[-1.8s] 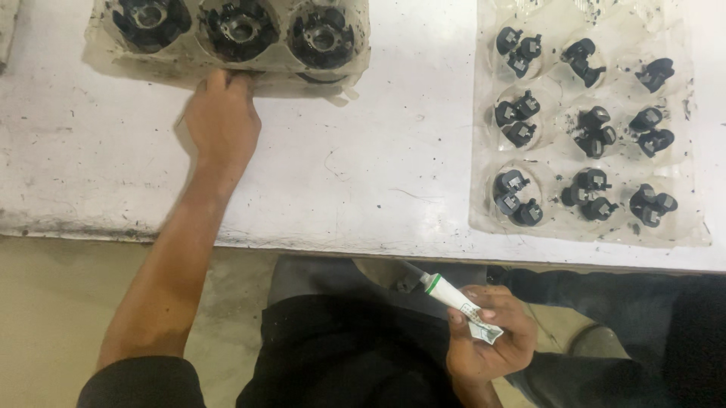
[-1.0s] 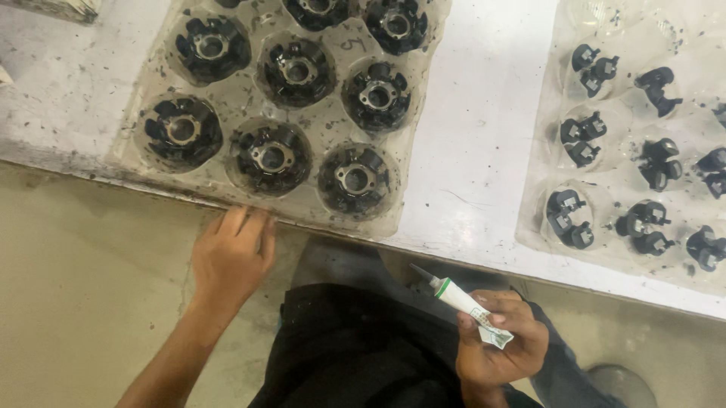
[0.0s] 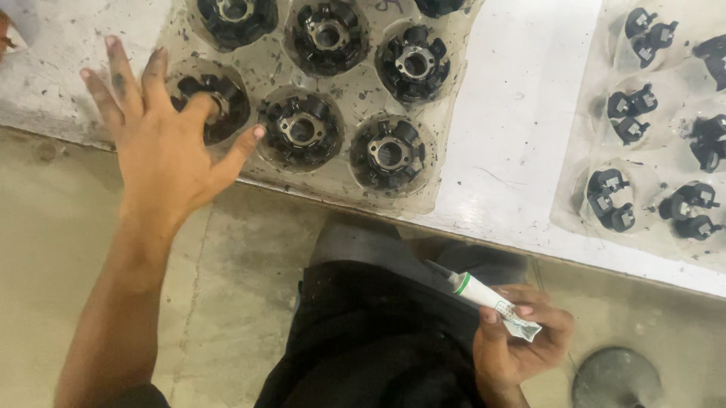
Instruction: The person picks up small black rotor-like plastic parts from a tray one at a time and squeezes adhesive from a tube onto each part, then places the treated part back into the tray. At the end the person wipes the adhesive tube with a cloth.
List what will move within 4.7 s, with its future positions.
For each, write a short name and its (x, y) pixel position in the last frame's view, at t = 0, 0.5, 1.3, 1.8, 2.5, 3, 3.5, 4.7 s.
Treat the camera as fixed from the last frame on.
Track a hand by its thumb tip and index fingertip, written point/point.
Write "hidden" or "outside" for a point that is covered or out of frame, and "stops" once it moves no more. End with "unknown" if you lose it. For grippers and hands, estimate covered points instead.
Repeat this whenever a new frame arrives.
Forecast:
white adhesive tube: (488, 299) (505, 292) (499, 329) (501, 331) (511, 334) (515, 332) (512, 328) (519, 314)
black rotor with metal hub: (211, 104) (268, 221) (442, 234) (457, 241) (440, 235) (442, 241) (436, 236) (235, 106)
left hand: (256, 131)/(212, 118) (256, 259)/(252, 176) (430, 258)/(457, 219) (452, 256)/(475, 222) (389, 209)/(436, 184) (394, 207)/(446, 196) (390, 198)/(446, 193) (232, 35)/(224, 23)
right hand: (489, 307)/(522, 313) (502, 307)/(537, 307) (489, 332)/(547, 362) (483, 338)/(537, 365) (489, 336)/(555, 366) (503, 335)/(560, 374) (500, 340)/(564, 366) (518, 322)/(564, 338)

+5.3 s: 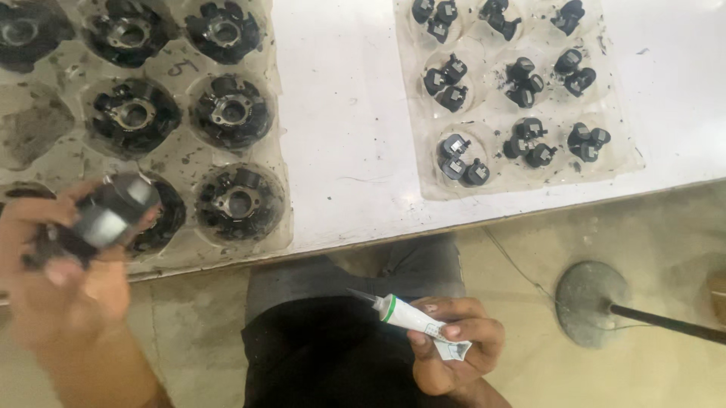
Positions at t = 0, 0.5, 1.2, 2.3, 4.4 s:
white adhesive tube: (415, 320) (406, 328) (410, 330) (425, 328) (426, 298)
black rotor with metal hub: (96, 222) (274, 273) (310, 272) (323, 266) outside
left hand: (66, 266)/(73, 222) (240, 306)/(273, 239) (315, 292)/(340, 249) (268, 256)/(315, 215) (3, 76)/(4, 77)
right hand: (419, 326)/(456, 325) (408, 335)/(445, 336) (404, 340)/(439, 350) (418, 328)/(463, 350) (426, 304)/(466, 308)

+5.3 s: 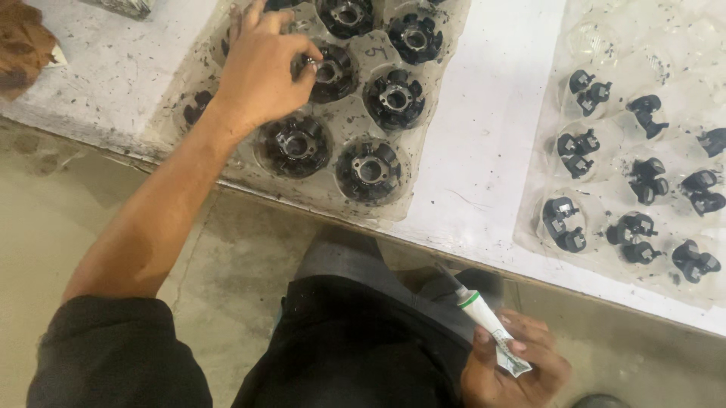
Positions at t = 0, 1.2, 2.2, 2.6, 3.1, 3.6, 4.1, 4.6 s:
white adhesive tube: (485, 321) (471, 334) (463, 343) (467, 349) (474, 343) (474, 348) (503, 348) (497, 340)
black rotor with metal hub: (328, 73) (390, 226) (430, 244) (425, 249) (423, 253) (422, 252) (353, 119) (345, 105)
left hand: (311, 73)/(314, 62) (364, 228)/(398, 194) (413, 251)/(443, 237) (390, 231)/(429, 223) (382, 222)/(428, 217) (383, 218)/(429, 220) (309, 97)/(344, 96) unknown
right hand: (483, 323)/(522, 342) (468, 334)/(513, 357) (454, 356)/(485, 370) (452, 361)/(494, 378) (456, 358)/(503, 378) (454, 365)/(495, 377) (499, 353)/(544, 382) (491, 342)/(535, 366)

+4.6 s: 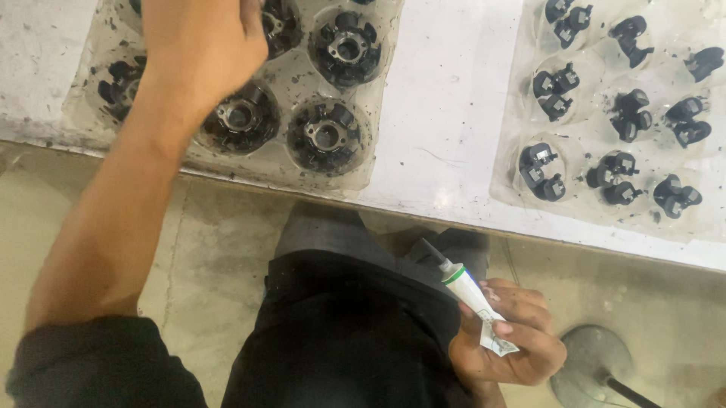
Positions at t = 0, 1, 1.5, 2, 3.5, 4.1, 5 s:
white adhesive tube: (472, 298) (482, 291) (480, 299) (453, 302) (447, 309) (466, 306) (453, 307)
black rotor with metal hub: (279, 57) (258, 25) stops
black rotor with metal hub: (238, 117) (311, 215) (337, 183) (360, 216) (392, 223) (380, 226) (373, 222)
right hand: (465, 301)/(511, 319) (483, 294)/(515, 311) (477, 305)/(516, 317) (456, 312)/(495, 319) (444, 318)/(467, 331) (437, 322)/(494, 332) (441, 323)/(492, 333)

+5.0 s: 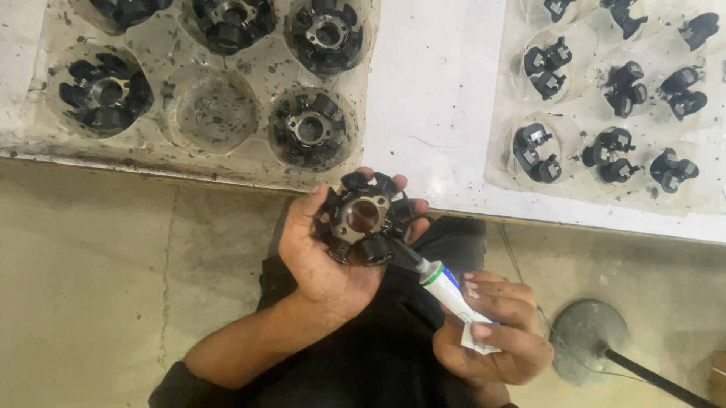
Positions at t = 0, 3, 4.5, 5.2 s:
white adhesive tube: (451, 297) (525, 290) (514, 330) (504, 317)
black rotor with metal hub: (364, 215) hidden (224, 116) (224, 116)
right hand: (440, 314)/(493, 322) (521, 294)/(547, 311) (496, 325)/(552, 358) (496, 327)/(541, 347)

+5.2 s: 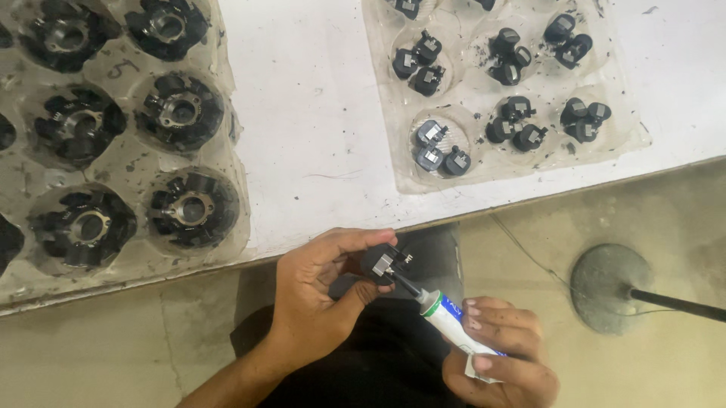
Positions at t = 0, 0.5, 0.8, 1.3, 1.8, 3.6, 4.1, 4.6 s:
white adhesive tube: (453, 325) (453, 323) (454, 322) (472, 319) (462, 319) (526, 288) (521, 283) (523, 292)
small black coil part: (383, 262) (385, 260) (385, 256) (398, 265) (400, 272) hidden hidden hidden
left hand: (379, 283)/(389, 238) (390, 281)/(392, 233) (389, 279)/(391, 229) (401, 285)/(405, 242) (387, 288)/(403, 257) unknown
right hand: (454, 336)/(489, 351) (452, 335)/(482, 347) (450, 336)/(480, 348) (444, 334)/(498, 345) (441, 343)/(484, 348) (518, 286)/(557, 309) (514, 284)/(553, 302) (517, 294)/(551, 311)

